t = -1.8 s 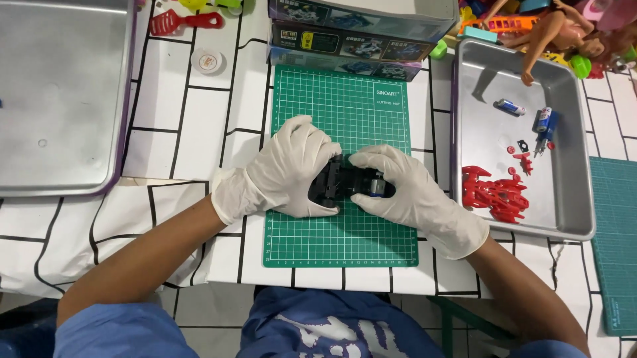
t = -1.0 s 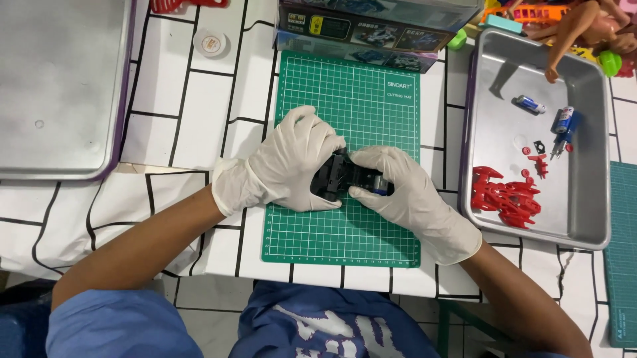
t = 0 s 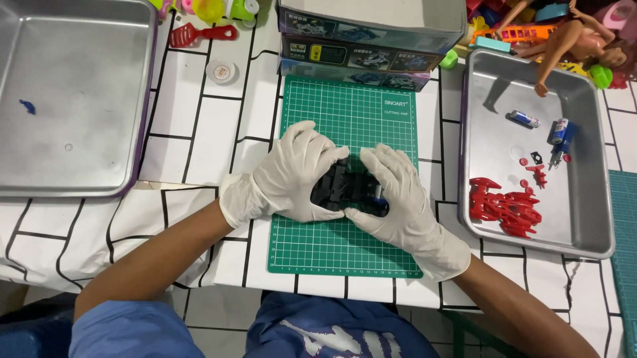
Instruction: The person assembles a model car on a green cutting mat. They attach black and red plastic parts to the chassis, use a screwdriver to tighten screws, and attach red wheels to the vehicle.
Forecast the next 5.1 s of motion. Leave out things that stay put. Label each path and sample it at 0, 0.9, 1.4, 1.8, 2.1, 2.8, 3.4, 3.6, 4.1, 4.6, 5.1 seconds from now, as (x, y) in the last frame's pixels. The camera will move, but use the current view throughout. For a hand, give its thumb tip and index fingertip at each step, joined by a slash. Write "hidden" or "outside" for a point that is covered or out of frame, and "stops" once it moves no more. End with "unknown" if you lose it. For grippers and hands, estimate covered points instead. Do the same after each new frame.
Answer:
black model car chassis: (349, 187) (356, 162) (354, 161) (357, 164) (361, 165) (359, 161) (354, 161) stops
red car body shell: (505, 208) (505, 208) (505, 208) (505, 208) (505, 208) (505, 208) (505, 208) (505, 208) (505, 208) (526, 208) (553, 190)
small red spoiler piece: (538, 175) (538, 175) (538, 175) (538, 175) (538, 175) (538, 175) (538, 175) (531, 167) (545, 165) (550, 164) (560, 161)
left hand: (346, 200)/(346, 146) (340, 184)/(339, 117) (347, 194)/(343, 126) (347, 199)/(349, 149) (342, 184)/(355, 142) (337, 184)/(334, 131) (329, 195)/(330, 128) (329, 187)/(323, 118) (424, 207)/(419, 169) (508, 225)/(501, 192) (548, 211)/(546, 190)
right hand: (343, 210)/(361, 153) (443, 150)/(430, 128) (452, 134)/(433, 122) (381, 194)/(393, 117) (382, 193)/(390, 123) (437, 175)/(451, 117) (545, 197)/(548, 183) (523, 175)/(532, 165) (543, 178)/(548, 167) (547, 179)/(560, 144) (543, 165)/(550, 156)

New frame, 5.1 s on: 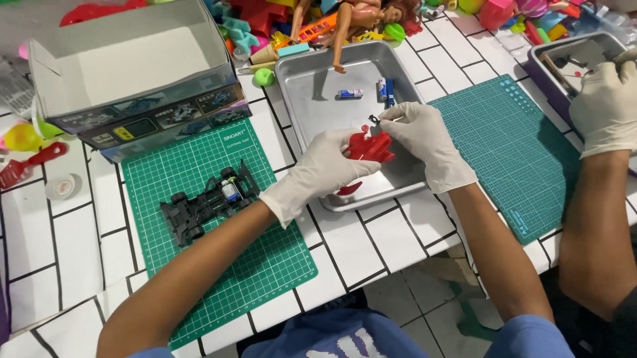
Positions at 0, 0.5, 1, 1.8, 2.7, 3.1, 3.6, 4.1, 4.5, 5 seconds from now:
red car body shell: (366, 152) (301, 206) (265, 218) (295, 206) (311, 223) (306, 224) (309, 226) (304, 233) (284, 227) (306, 231)
small red spoiler piece: (385, 119) (386, 114) (328, 218) (332, 212) (339, 229) (336, 235) (344, 243) (338, 237) (323, 230) (335, 236)
left hand: (378, 168)/(374, 151) (326, 216)/(318, 196) (305, 213)/(295, 191) (305, 210)/(309, 188) (321, 230)/(318, 224) (321, 236)/(322, 225) (323, 237)/(318, 225) (315, 236)/(304, 236) (311, 234)/(305, 225) (316, 236)/(302, 235)
right hand: (383, 126)/(385, 116) (383, 120)/(384, 105) (327, 201)/(325, 196) (330, 210)/(331, 205) (340, 231)/(339, 232) (321, 239)/(320, 209) (332, 245)/(331, 224) (321, 239)/(321, 222) (320, 244)/(324, 170) (320, 242)/(315, 229)

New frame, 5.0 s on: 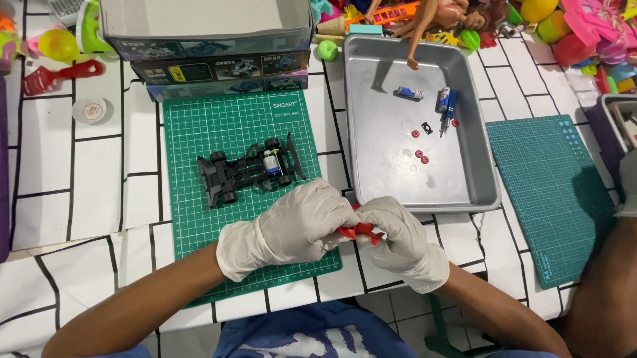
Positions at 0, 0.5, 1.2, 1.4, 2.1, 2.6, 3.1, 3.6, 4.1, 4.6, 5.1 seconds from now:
red car body shell: (356, 228) (356, 218) (358, 198) (343, 204) (351, 197) (348, 187) (353, 193) (347, 184) (338, 174) (332, 222) (334, 230)
small red spoiler piece: (374, 238) (379, 226) (387, 209) (380, 210) (385, 206) (390, 184) (392, 187) (396, 183) (389, 176) (349, 249) (344, 257)
left hand: (356, 233)/(343, 228) (352, 222)/(364, 207) (342, 204)/(350, 181) (330, 213)/(336, 191) (344, 188)/(342, 150) (340, 180)/(333, 149) (353, 192)/(343, 156) (343, 181)/(336, 146) (335, 181)/(326, 140) (334, 202)/(329, 174) (330, 201)/(312, 173)
right hand: (352, 237)/(348, 223) (365, 223)/(363, 209) (378, 212)/(389, 195) (369, 206)/(379, 193) (371, 200)/(376, 184) (376, 199)/(371, 187) (378, 202)/(368, 190) (394, 192)/(404, 177) (412, 177)/(413, 163) (509, 204)/(435, 120) (514, 181)/(423, 126)

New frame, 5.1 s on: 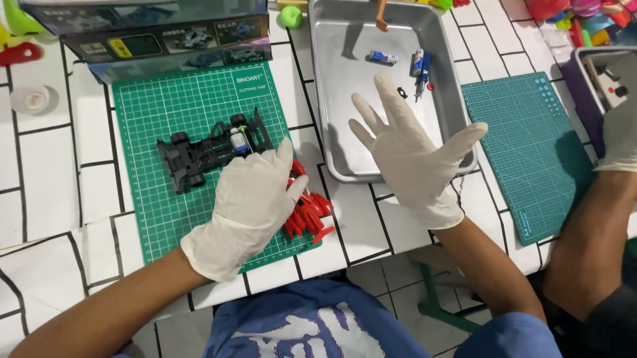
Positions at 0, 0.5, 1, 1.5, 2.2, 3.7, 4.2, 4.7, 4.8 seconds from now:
black model car chassis: (214, 150) (214, 150) (214, 150) (214, 150) (214, 150) (216, 164) (250, 163) (245, 162) (236, 165)
red car body shell: (305, 206) (300, 209) (300, 209) (300, 209) (300, 209) (313, 229) (313, 246) (293, 190) (272, 167)
small red spoiler piece: (322, 235) hidden hidden hidden (332, 241) hidden hidden hidden (335, 158)
left hand: (303, 178)/(282, 150) (405, 184)/(394, 165) (389, 186)/(402, 193) (396, 164)/(386, 172) (398, 276)/(405, 273) (188, 206)/(182, 135) (227, 216)/(221, 126) (220, 208)/(213, 141) (217, 207)/(213, 137)
right hand: (482, 134)/(385, 84) (501, 44)/outside outside outside (548, 121)/(446, 31) (359, 253)/(344, 227) (360, 244)/(347, 228) (351, 189)/(335, 171) (331, 168)/(311, 152)

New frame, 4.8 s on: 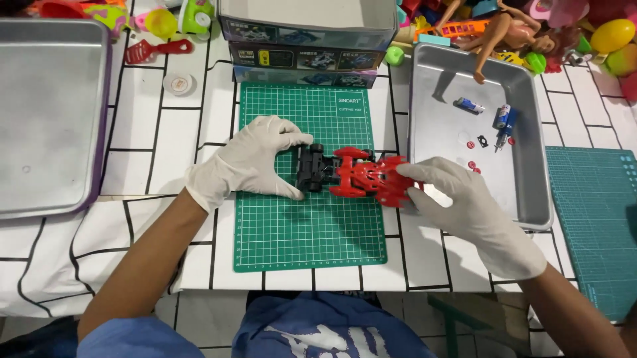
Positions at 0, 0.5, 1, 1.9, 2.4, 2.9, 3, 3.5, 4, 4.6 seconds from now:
black model car chassis: (328, 169) (335, 169) (333, 169) (329, 169) (346, 147) (366, 159) (359, 164) (353, 176) (355, 175) (319, 137)
red car body shell: (371, 177) (334, 170) (329, 169) (328, 168) (343, 151) (389, 167) (375, 174) (350, 178) (351, 178) (328, 150)
small red spoiler piece: (420, 183) hidden hidden hidden (386, 149) (374, 185) (372, 193) (360, 199) (361, 198) (332, 161)
left hand: (299, 202)/(311, 141) (298, 201)/(309, 137) (300, 202)/(309, 138) (307, 200)/(322, 132) (324, 176)/(325, 115) (369, 190)/(372, 114) (351, 177)/(364, 127) (343, 166)/(352, 151) (348, 182)/(353, 154) (340, 146)/(327, 124)
right hand: (411, 191)/(399, 173) (377, 171)/(359, 155) (372, 170)/(354, 154) (368, 174)/(348, 153) (373, 155)/(381, 114) (360, 180)/(416, 141) (355, 182)/(378, 142) (363, 179)/(365, 154) (363, 178)/(360, 154) (488, 143)/(486, 132)

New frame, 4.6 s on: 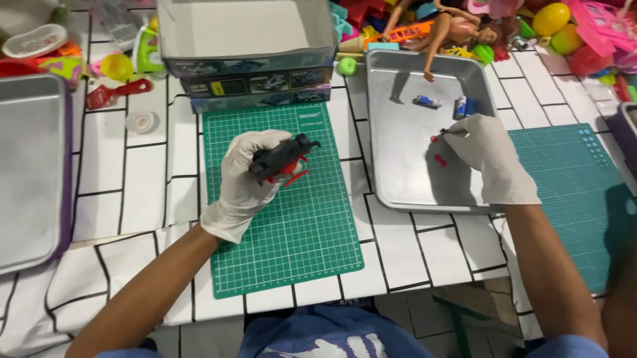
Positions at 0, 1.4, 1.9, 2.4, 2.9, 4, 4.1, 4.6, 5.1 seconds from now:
black model car chassis: (282, 156) (306, 171) (307, 175) (308, 179) (306, 175) (289, 199) (287, 197) (310, 168) (316, 173)
red car body shell: (283, 171) (286, 196) (287, 200) (286, 205) (290, 201) (292, 212) (291, 209) (297, 181) (301, 186)
small red spoiler piece: (296, 178) hidden (319, 197) (319, 201) (319, 195) (311, 218) (314, 213) (326, 187) (330, 190)
left hand: (302, 163)/(285, 144) (305, 166)/(306, 140) (310, 169)/(308, 143) (305, 171)/(305, 149) (311, 176)/(309, 151) (302, 196)/(303, 167) (307, 192)/(303, 165) (322, 156)/(332, 140) (320, 156)/(331, 138)
right hand: (453, 137)/(449, 127) (320, 181)/(311, 180) (320, 181)/(314, 173) (326, 180)/(319, 177) (323, 177)/(316, 177) (311, 196)/(300, 187) (309, 214)/(298, 186) (318, 179)/(317, 166) (329, 178)/(321, 163)

